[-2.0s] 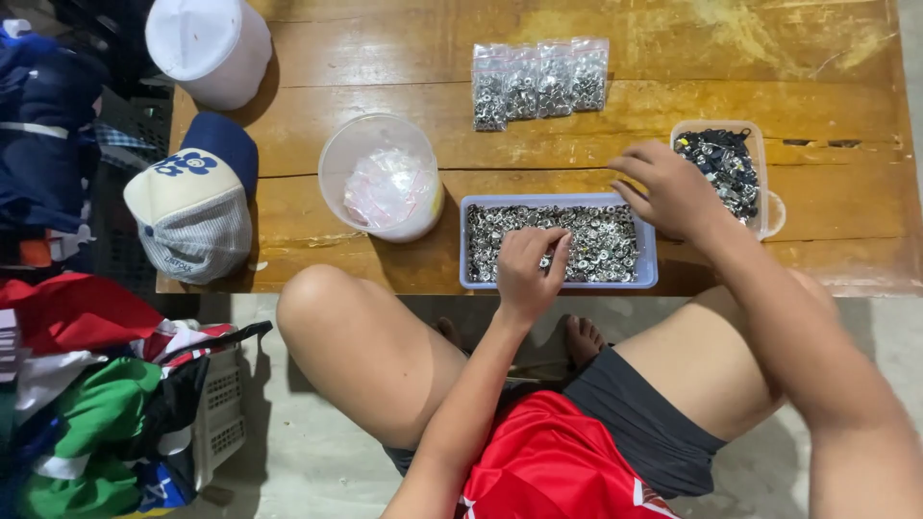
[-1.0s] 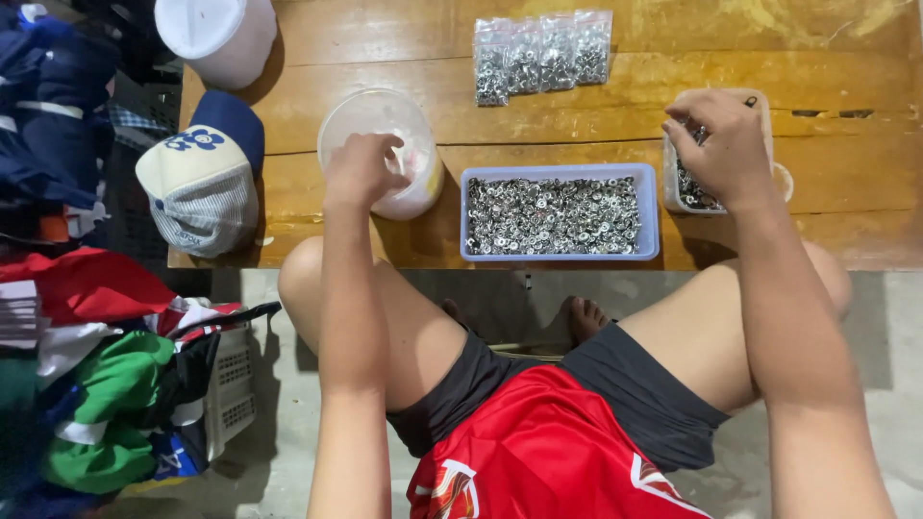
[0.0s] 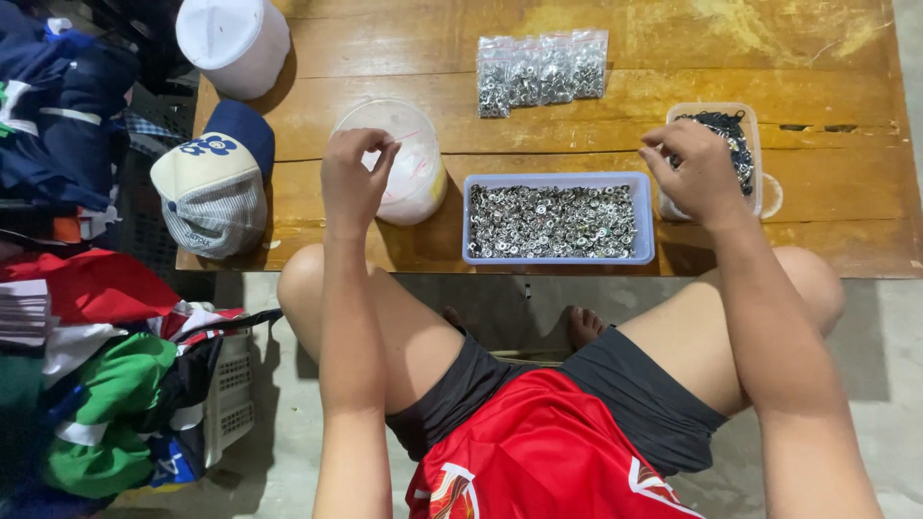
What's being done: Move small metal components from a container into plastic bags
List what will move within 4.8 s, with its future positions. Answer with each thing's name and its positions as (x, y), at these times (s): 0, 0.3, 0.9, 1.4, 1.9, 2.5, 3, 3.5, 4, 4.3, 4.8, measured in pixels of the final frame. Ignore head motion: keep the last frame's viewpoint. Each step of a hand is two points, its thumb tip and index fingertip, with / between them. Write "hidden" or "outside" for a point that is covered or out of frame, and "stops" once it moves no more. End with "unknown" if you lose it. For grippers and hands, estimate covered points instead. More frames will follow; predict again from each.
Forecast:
small clear zip bag: (378, 159) (389, 161) (542, 215) (546, 221) (552, 222) (534, 218) (541, 212) (543, 201) (538, 202) (541, 210) (542, 217)
left hand: (398, 142)/(390, 145) (408, 136)/(409, 143) (545, 213)/(521, 236) (533, 225)/(527, 239) (567, 235)/(559, 195) (552, 229)/(540, 184) (516, 198)/(523, 212) (519, 197)/(521, 205) (510, 192)/(504, 183) (562, 230)/(538, 175) (559, 229)/(554, 182)
right hand: (641, 147)/(643, 141) (637, 152)/(635, 145) (560, 213)/(558, 205) (558, 210)/(558, 216) (574, 214)/(573, 219) (546, 227)/(548, 228) (565, 217)/(556, 224) (571, 197)/(564, 206) (567, 197)/(564, 213) (563, 212)/(565, 212) (540, 224)/(547, 242)

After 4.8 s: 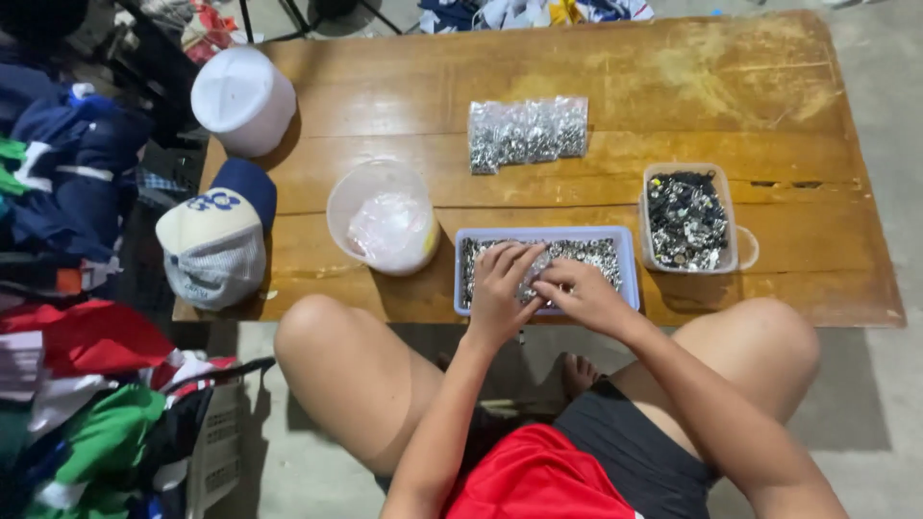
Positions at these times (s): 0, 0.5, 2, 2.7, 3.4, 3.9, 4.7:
small clear zip bag: (534, 277) (531, 283) (550, 264) (543, 265) (474, 248) (452, 248) (509, 255)
left hand: (550, 288)/(544, 245) (550, 284)/(545, 261) (559, 279)/(542, 243) (557, 280)/(554, 251) (501, 243)/(478, 218) (467, 245)/(452, 226) (543, 264)/(507, 222)
right hand: (532, 283)/(539, 300) (523, 296)/(530, 299) (578, 256)/(567, 259) (569, 261)/(550, 257) (532, 263)/(539, 236) (510, 269)/(508, 261) (561, 256)/(553, 252)

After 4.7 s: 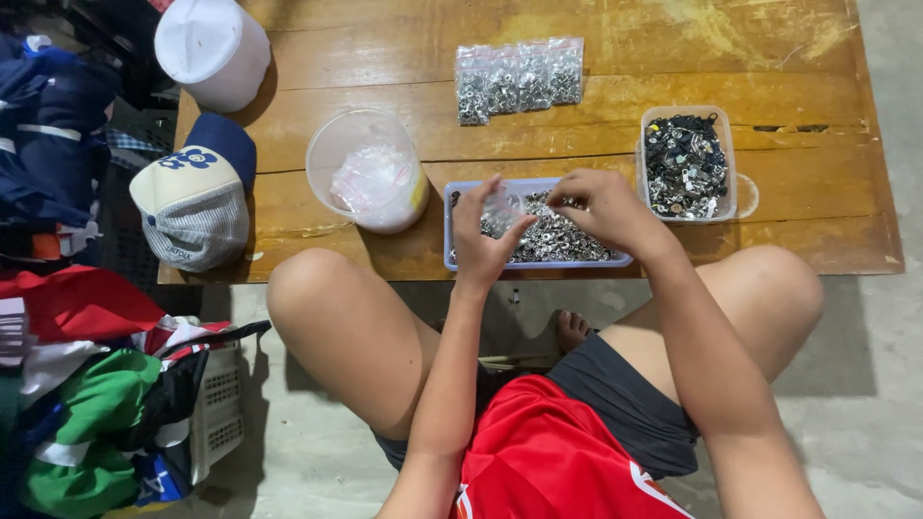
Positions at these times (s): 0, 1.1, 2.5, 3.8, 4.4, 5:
small clear zip bag: (502, 211) (539, 220) (488, 205) (490, 209) (523, 218) (528, 217)
left hand: (538, 219)/(500, 174) (562, 227)/(543, 189) (502, 212)/(495, 180) (517, 206)/(483, 173) (552, 221)/(525, 183) (555, 222)/(530, 187)
right hand: (557, 211)/(549, 206) (554, 206)/(546, 203) (580, 218)/(574, 221) (543, 216)/(531, 207) (577, 198)/(556, 191) (560, 202)/(539, 198)

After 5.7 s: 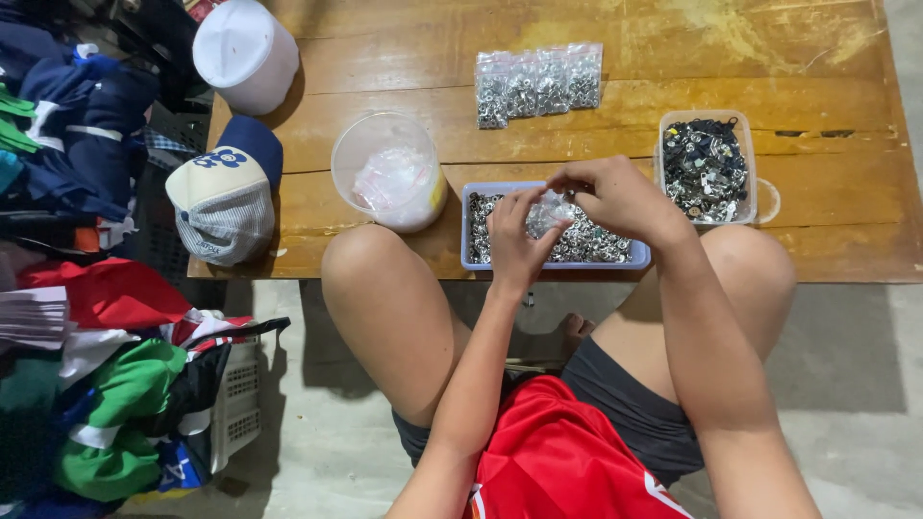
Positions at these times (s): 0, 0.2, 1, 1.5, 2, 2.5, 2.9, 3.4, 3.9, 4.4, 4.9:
small clear zip bag: (548, 213) (545, 214) (494, 216) (503, 212) (518, 210) (546, 220) (557, 220) (559, 224) (556, 220) (521, 233) (560, 199)
left hand: (575, 221)/(548, 189) (572, 218)/(546, 187) (468, 200)/(488, 174) (485, 205)/(509, 179) (538, 212)/(525, 183) (574, 230)/(550, 191) (581, 235)/(559, 193) (583, 238)/(561, 196) (570, 224)/(562, 195) (491, 211)/(546, 199) (555, 220)/(548, 196)
right hand: (573, 195)/(551, 192) (588, 184)/(561, 178) (572, 219)/(567, 208) (576, 235)/(565, 222) (574, 211)/(568, 201) (585, 196)/(579, 190) (577, 206)/(570, 197) (578, 203)/(564, 195) (584, 203)/(577, 194) (535, 263)/(533, 251) (550, 224)/(550, 219)

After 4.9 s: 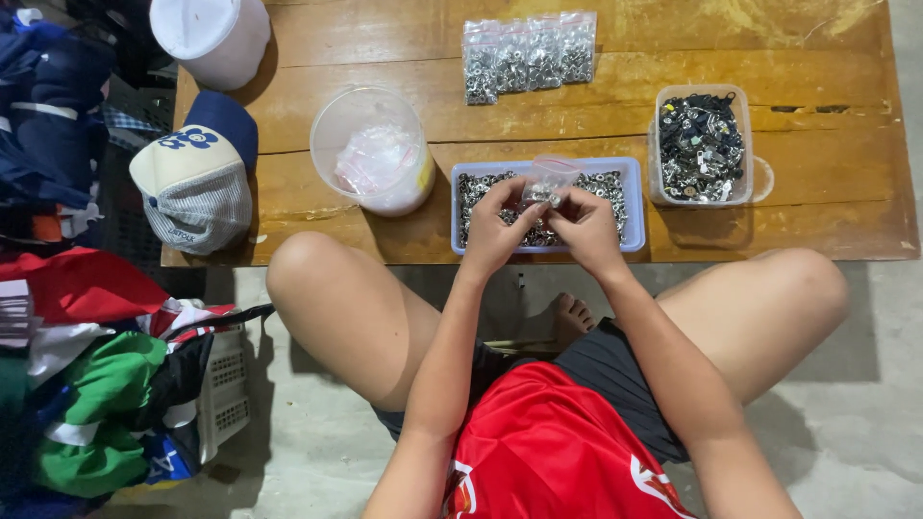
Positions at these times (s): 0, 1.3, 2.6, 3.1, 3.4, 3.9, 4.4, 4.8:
small clear zip bag: (548, 183) (526, 190) (475, 194) (482, 191) (493, 200) (510, 208) (506, 207) (499, 208)
left hand: (543, 206)/(535, 181) (532, 207)/(529, 196) (456, 171)/(484, 147) (504, 207)/(493, 165) (519, 214)/(502, 176) (537, 233)/(521, 173) (536, 234)/(524, 176) (532, 227)/(520, 179)
right hand: (538, 210)/(537, 204) (539, 209)/(537, 199) (540, 195)/(536, 184) (519, 219)/(528, 183) (520, 225)/(524, 188) (538, 204)/(527, 194) (556, 191)/(554, 180) (544, 184)/(547, 171)

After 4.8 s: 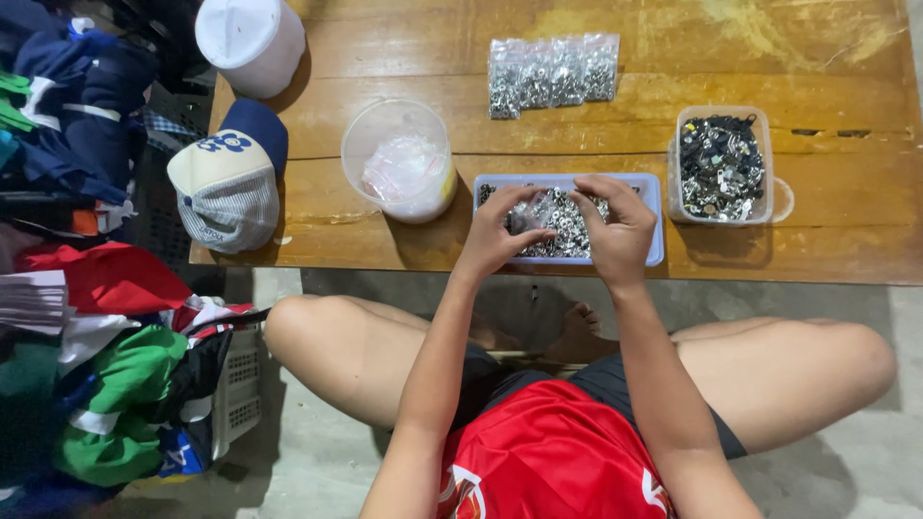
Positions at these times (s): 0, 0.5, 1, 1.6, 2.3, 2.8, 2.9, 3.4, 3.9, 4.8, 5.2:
small clear zip bag: (525, 215) (527, 217) (490, 207) (484, 202) (487, 200) (492, 199) (495, 198) (509, 201) (514, 201) (532, 214) (531, 215)
pinch of small silver metal parts: hidden hidden hidden hidden hidden hidden hidden (566, 210) (584, 199) (546, 196) (538, 192)
left hand: (557, 235)/(548, 187) (551, 234)/(542, 192) (478, 182)/(494, 165) (468, 189)/(484, 167) (469, 189)/(487, 168) (489, 189)/(503, 173) (492, 190)/(506, 174) (530, 204)/(517, 170) (542, 210)/(522, 173) (553, 230)/(537, 190) (552, 230)/(537, 192)
right hand: (572, 192)/(577, 180) (542, 205)/(539, 193) (561, 197)/(559, 191) (535, 235)/(528, 220) (517, 231)/(514, 212) (585, 228)/(582, 211) (564, 228)/(561, 206) (570, 215)/(558, 206) (594, 198)/(580, 183) (555, 190)/(537, 187) (551, 195)/(530, 194)

